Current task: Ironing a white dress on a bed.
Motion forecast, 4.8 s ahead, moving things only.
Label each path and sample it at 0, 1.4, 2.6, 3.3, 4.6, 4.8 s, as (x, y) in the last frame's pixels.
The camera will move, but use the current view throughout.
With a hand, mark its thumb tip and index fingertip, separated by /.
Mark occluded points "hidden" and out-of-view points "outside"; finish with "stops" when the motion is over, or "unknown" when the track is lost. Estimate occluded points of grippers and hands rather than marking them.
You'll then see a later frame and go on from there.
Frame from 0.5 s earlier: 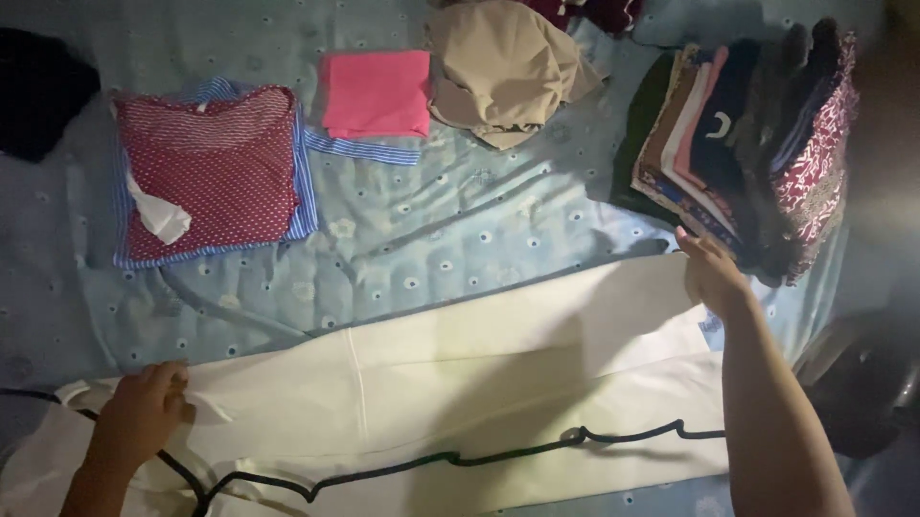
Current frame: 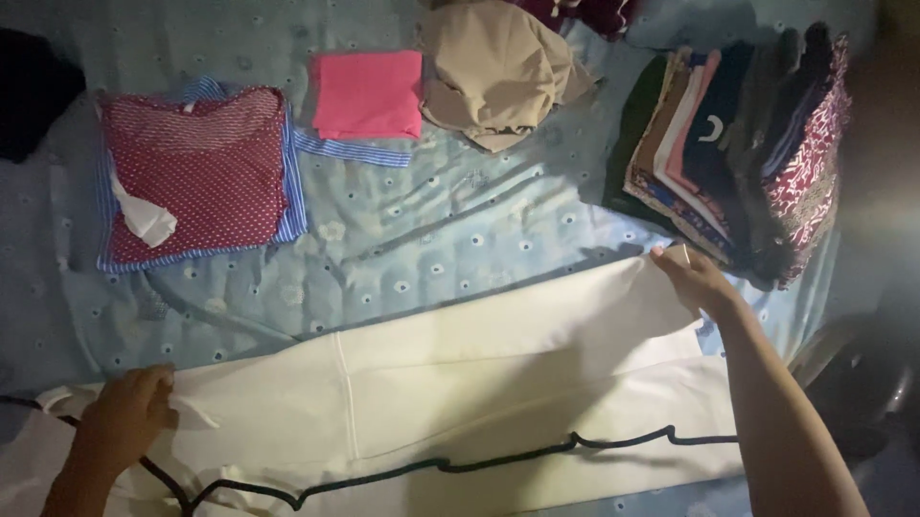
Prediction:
white dress: (381, 414) (293, 417) (373, 425) (341, 430) (377, 406) (376, 406)
left hand: (177, 417)/(169, 383) (596, 253)/(589, 215) (113, 389)/(105, 361) (74, 407)/(81, 380) (280, 390)/(279, 340) (278, 391)/(283, 346)
right hand: (656, 252)/(654, 269) (639, 346)/(640, 341) (240, 402)/(230, 358) (215, 410)/(203, 396) (418, 357)/(417, 333) (460, 365)/(441, 348)

